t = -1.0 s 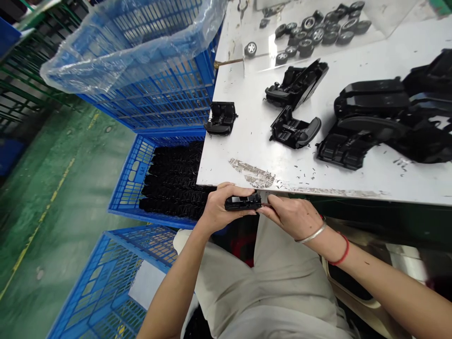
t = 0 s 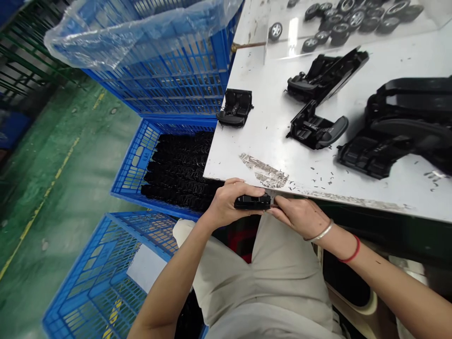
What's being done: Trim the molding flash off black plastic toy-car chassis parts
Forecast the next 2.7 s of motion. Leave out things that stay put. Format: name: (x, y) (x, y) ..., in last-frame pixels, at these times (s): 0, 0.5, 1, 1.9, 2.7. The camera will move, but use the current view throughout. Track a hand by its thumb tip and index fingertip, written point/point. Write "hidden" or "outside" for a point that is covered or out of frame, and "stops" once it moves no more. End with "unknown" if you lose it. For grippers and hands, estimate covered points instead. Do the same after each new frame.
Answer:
black plastic toy-car chassis part: (252, 202) (253, 203) (253, 203) (263, 226) (257, 201)
red-handled scissors: (275, 204) (285, 209) (279, 212) (297, 241) (301, 234)
left hand: (264, 213)/(260, 196) (264, 214)/(262, 197) (265, 214)/(262, 195) (272, 245)/(269, 209) (268, 217)/(262, 193)
right hand: (270, 209)/(279, 213) (285, 212)/(293, 220) (284, 210)/(289, 218) (274, 211)/(272, 208) (287, 202)/(280, 213)

